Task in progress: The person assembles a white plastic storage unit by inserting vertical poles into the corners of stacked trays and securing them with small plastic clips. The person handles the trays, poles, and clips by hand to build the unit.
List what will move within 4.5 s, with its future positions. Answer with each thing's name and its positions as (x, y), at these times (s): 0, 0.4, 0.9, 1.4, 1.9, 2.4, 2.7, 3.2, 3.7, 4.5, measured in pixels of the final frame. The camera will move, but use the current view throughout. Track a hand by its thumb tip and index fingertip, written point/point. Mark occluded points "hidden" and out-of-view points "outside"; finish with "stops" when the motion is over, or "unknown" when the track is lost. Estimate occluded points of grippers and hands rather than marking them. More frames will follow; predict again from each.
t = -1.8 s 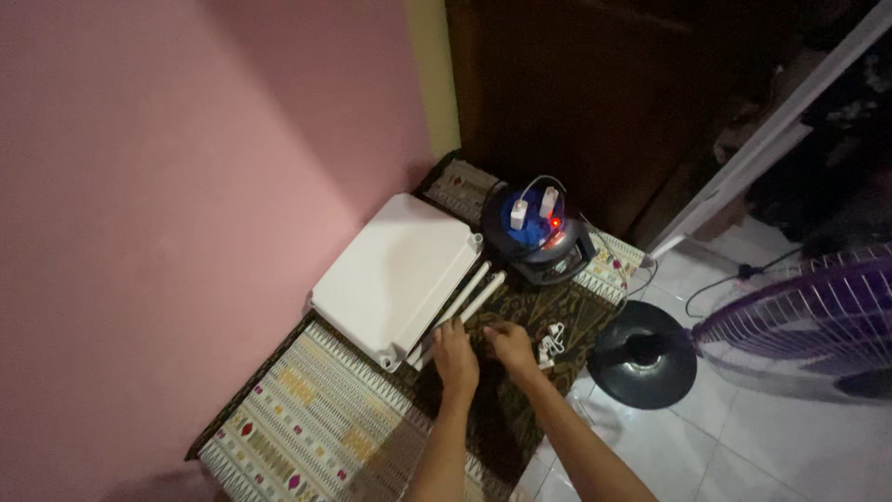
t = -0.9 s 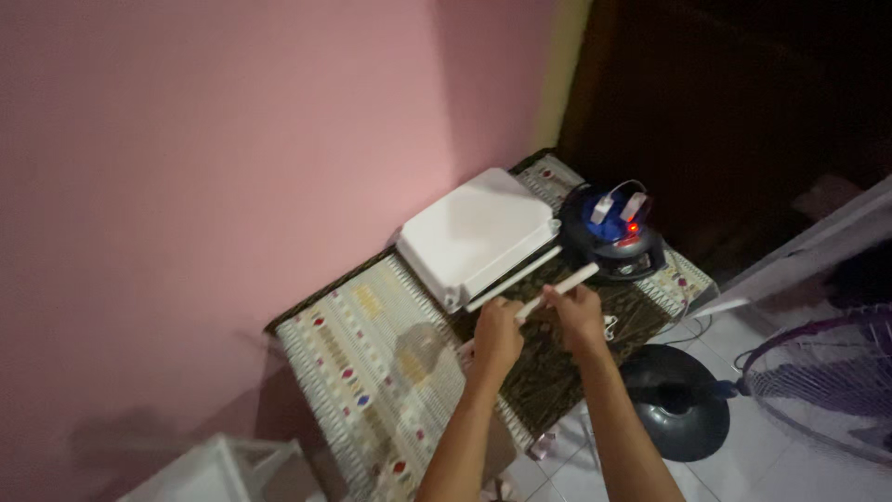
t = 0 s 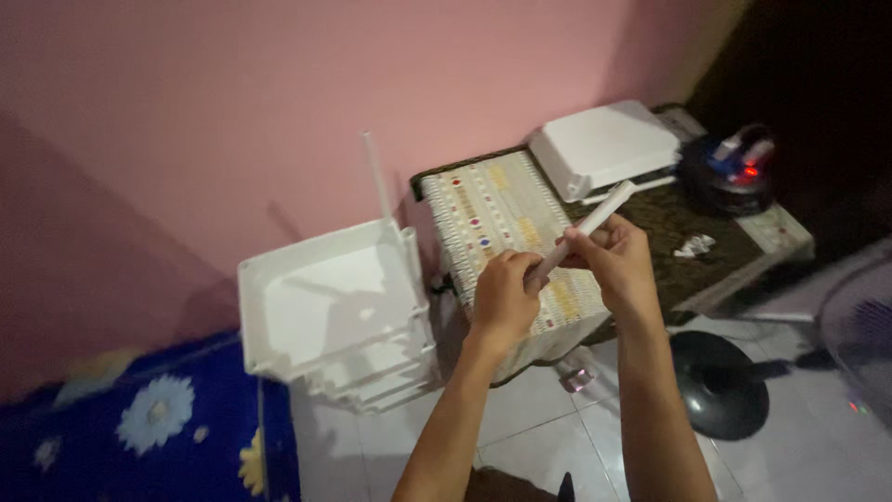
white plastic pole: (571, 241) (448, 243) (238, 289) (202, 312) (188, 319) (186, 325) (194, 322) (206, 330) (211, 326) (220, 339)
left hand: (544, 277)/(542, 262) (422, 300)/(420, 277) (262, 311)/(253, 300) (232, 323)/(223, 314) (223, 336)/(214, 320) (220, 345)/(217, 330) (228, 343)/(225, 328) (229, 346)/(227, 336) (226, 342)/(226, 335) (394, 313)/(376, 286)
right hand: (571, 228)/(574, 224) (438, 244)/(445, 232) (238, 295)/(238, 278) (208, 308)/(203, 298) (191, 324)/(185, 312) (192, 332)/(184, 321) (199, 327)/(192, 317) (213, 336)/(203, 320) (219, 338)/(215, 322) (376, 308)/(383, 291)

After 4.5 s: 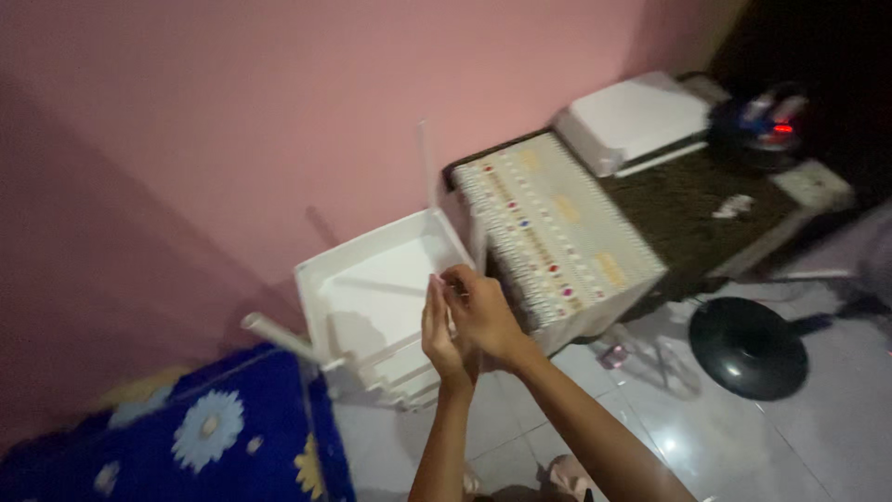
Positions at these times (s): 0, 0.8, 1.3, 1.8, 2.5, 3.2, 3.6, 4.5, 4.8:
white plastic pole: (662, 159) (662, 159) (662, 159) (674, 172) (696, 196) (645, 200) (552, 201) (424, 204) (336, 253)
left hand: (455, 303)/(433, 279) (668, 258)/(669, 242) (655, 214)/(654, 208) (652, 193)/(653, 174) (651, 234)/(656, 215) (639, 251)/(632, 244) (552, 265)/(549, 256) (420, 252)/(408, 248) (334, 269)/(317, 273)
right hand: (442, 298)/(444, 282) (668, 253)/(671, 251) (663, 219)/(664, 214) (665, 199)/(667, 187) (682, 204)/(695, 199) (642, 216)/(663, 180) (554, 224)/(552, 205) (432, 216)/(415, 190) (348, 247)/(333, 226)

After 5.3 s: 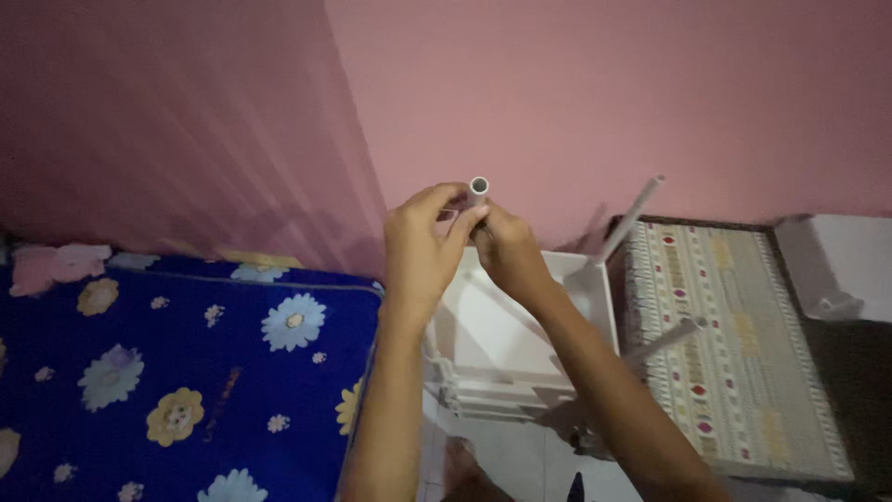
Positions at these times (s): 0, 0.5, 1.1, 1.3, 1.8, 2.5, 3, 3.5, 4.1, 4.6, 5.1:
white plastic pole: (475, 212) (452, 203) (474, 200) (481, 201) (449, 204) (452, 205) (453, 203) (447, 195) stops
left hand: (483, 206)/(469, 188) (450, 192)/(447, 171) (470, 187)/(472, 179) (476, 192)/(478, 186) (445, 194)/(443, 181) (448, 193)/(446, 179) (448, 192)/(445, 175) (448, 172)/(410, 134) outside outside outside
right hand: (474, 223)/(466, 209) (451, 220)/(454, 219) (470, 224)/(467, 221) (475, 230)/(472, 226) (451, 227)/(452, 219) (450, 224)/(452, 218) (450, 222)/(454, 214) (463, 224)/(475, 198) (820, 358)/(854, 331) outside outside/(881, 371)

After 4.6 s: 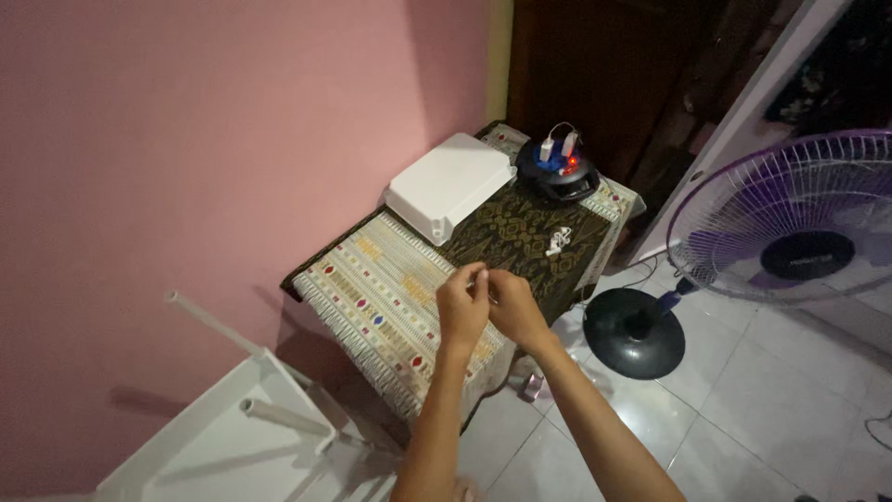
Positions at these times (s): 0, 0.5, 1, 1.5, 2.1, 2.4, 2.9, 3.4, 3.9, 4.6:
white plastic tray: (449, 184) (449, 184) (455, 199) (455, 196) (430, 177) (399, 213) (347, 244) (196, 306) (137, 377) (130, 386)
left hand: (484, 270)/(482, 264) (488, 227)/(479, 217) (477, 226)/(467, 214) (462, 203)/(452, 202) (452, 194)/(432, 199) (416, 260)/(406, 256) (376, 339)/(383, 329) (231, 435)/(200, 426) (161, 481)/(149, 459) (172, 479)/(160, 464)
right hand: (478, 293)/(482, 282) (489, 236)/(486, 235) (482, 216)/(481, 224) (466, 212)/(466, 210) (440, 234)/(445, 215) (438, 286)/(432, 271) (444, 286)/(474, 250) (364, 319)/(336, 287) (241, 343)/(254, 326) (243, 342)/(255, 353)

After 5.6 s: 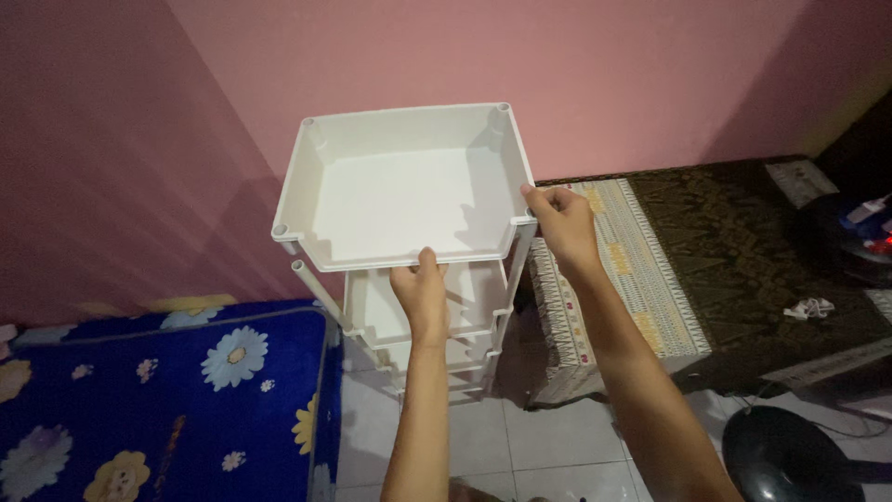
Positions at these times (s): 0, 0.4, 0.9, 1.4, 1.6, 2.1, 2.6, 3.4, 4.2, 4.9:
white plastic pole: (319, 293) (319, 293) (319, 293) (319, 293) (319, 293) (319, 293) (319, 293) (319, 293) (318, 301) (296, 292)
white plastic tray: (404, 191) (406, 190) (405, 189) (403, 188) (398, 183) (400, 192) (398, 203) (400, 209) (395, 176) (397, 189)
left hand: (429, 252)/(421, 235) (429, 251)/(423, 234) (425, 248)/(423, 238) (420, 249)/(408, 231) (413, 248)/(407, 233) (410, 266)/(416, 267) (408, 275)/(414, 277) (412, 281)/(388, 283) (298, 278)/(277, 280) (331, 271)/(310, 249)
right hand: (527, 189)/(531, 212) (529, 193)/(535, 216) (525, 189)/(529, 211) (533, 190)/(516, 200) (533, 179)/(517, 180) (512, 123)/(486, 126) (505, 124)/(476, 130) (497, 125)/(492, 136) (341, 224)/(357, 199) (314, 249)/(313, 235)

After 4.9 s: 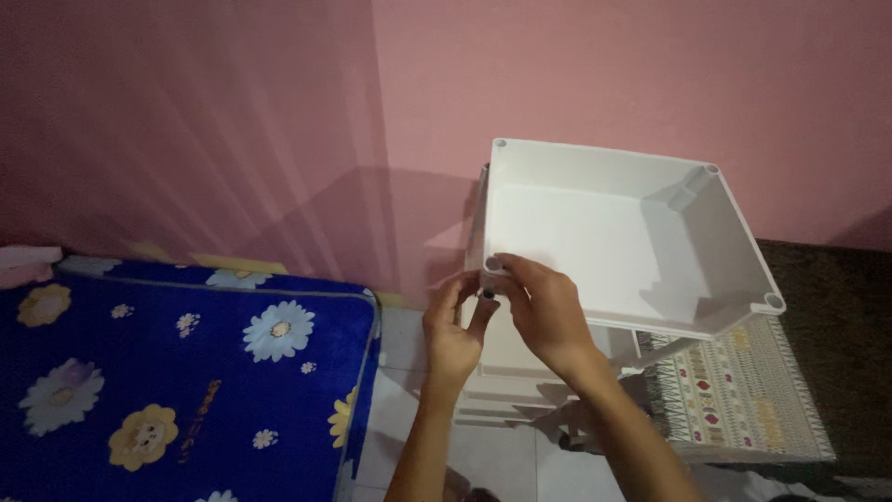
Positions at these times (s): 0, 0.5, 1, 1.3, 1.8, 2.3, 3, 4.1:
white plastic pole: (478, 220) (478, 220) (478, 220) (478, 220) (502, 197) (506, 207) (510, 208) hidden
white plastic tray: (620, 240) (626, 241) (621, 246) (624, 231) (640, 246) (632, 244) (628, 243) (625, 230)
left hand: (495, 300)/(481, 272) (490, 299)/(477, 279) (487, 298)/(476, 282) (451, 248)/(452, 245) (515, 194)/(517, 172) (514, 199)/(522, 182) (510, 205)/(522, 184) (578, 261)/(580, 257)
right hand: (500, 279)/(496, 261) (502, 290)/(489, 258) (499, 293)/(489, 259) (501, 235)/(498, 231) (511, 184)/(519, 190) (517, 203)/(521, 187) (518, 219)/(531, 178) (598, 272)/(601, 277)

